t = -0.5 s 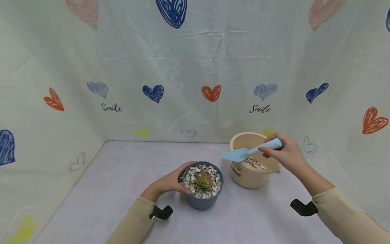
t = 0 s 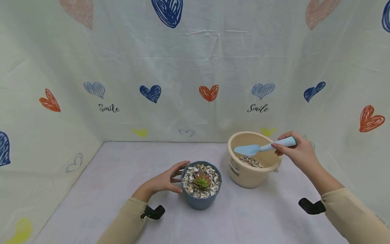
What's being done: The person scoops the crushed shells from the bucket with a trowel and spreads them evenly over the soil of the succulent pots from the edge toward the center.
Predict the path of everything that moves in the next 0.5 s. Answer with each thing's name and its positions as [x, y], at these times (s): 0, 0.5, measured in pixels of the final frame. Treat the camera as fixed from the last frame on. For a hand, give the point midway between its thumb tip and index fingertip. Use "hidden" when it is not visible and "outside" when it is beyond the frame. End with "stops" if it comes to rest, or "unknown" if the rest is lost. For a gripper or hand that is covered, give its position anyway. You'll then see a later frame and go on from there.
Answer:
light blue plastic trowel: [265, 147] [263, 157]
right hand: [276, 144] [267, 153]

